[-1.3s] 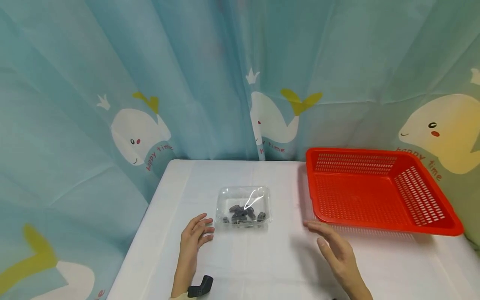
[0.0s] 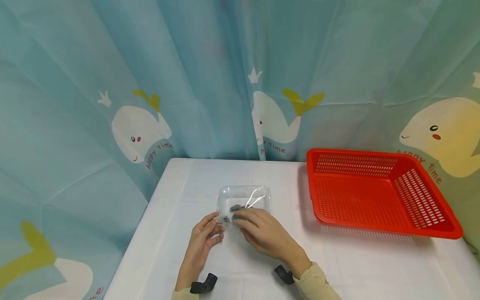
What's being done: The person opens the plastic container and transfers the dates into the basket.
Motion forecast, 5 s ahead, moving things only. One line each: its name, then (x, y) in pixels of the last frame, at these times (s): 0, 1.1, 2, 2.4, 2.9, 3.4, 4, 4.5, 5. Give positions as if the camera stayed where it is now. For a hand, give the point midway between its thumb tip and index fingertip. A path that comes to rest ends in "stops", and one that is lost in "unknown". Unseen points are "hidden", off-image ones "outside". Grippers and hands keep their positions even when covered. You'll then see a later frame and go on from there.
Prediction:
right hand: (237, 227) (221, 223) (219, 226) (221, 225) (219, 225) (219, 224) (219, 223) (220, 224) (230, 222)

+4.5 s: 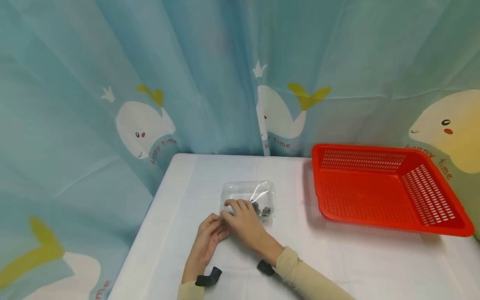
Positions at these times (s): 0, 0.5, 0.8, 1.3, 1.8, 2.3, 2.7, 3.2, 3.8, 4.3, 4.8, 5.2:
left hand: (221, 222) (221, 221) (222, 220) (221, 214) stops
right hand: (224, 220) (234, 218) (246, 219) (260, 219) (269, 220) (277, 218) (277, 217) (272, 220) (271, 216) (275, 200) (276, 178) (276, 166)

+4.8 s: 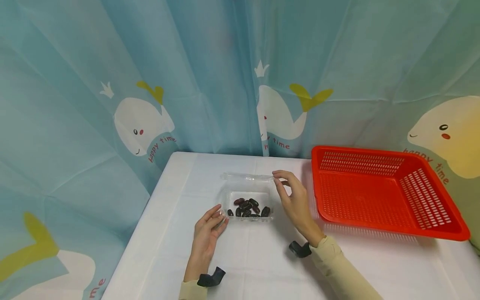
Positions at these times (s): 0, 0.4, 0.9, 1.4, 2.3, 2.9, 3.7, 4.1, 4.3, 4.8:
right hand: (275, 179) (276, 167) (275, 160) (273, 167) (272, 178) (273, 178) (267, 182) (254, 196) (251, 200) (249, 205)

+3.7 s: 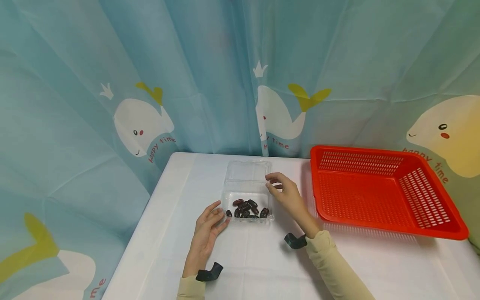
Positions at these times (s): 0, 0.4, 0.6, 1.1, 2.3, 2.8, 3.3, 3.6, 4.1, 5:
dark brown date: (253, 203) (253, 203) (253, 203) (252, 203) (250, 201) (252, 198) (254, 190) (263, 182) (286, 165) (320, 159)
right hand: (266, 181) (253, 195) (250, 200) (249, 205) (249, 203) (249, 201) (252, 188) (262, 180) (287, 161) (322, 155)

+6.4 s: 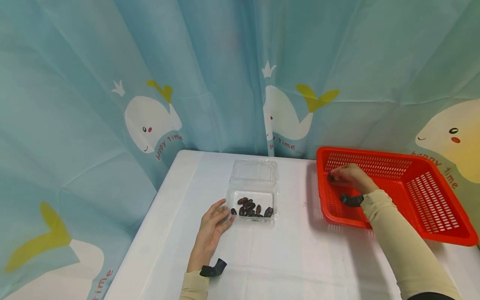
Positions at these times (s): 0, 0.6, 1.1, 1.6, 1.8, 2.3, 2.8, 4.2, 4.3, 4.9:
right hand: (332, 174) (334, 176) (336, 173) (337, 158) (336, 155) (318, 161) (291, 179) (251, 198) (249, 199) (244, 203)

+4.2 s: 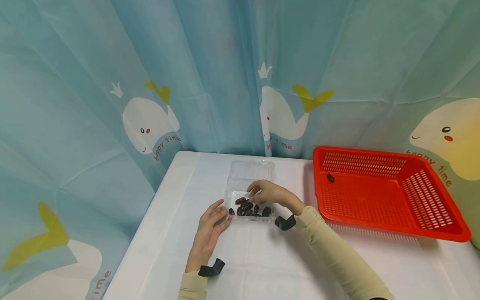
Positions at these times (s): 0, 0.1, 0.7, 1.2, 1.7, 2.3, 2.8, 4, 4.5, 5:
dark brown date: (246, 203) (246, 203) (245, 200) (245, 198) (245, 198) (250, 193) (251, 193) (304, 169) (326, 165) (337, 168)
right hand: (249, 197) (247, 198) (242, 203) (242, 201) (242, 202) (245, 198) (251, 192) (307, 168) (329, 163) (338, 167)

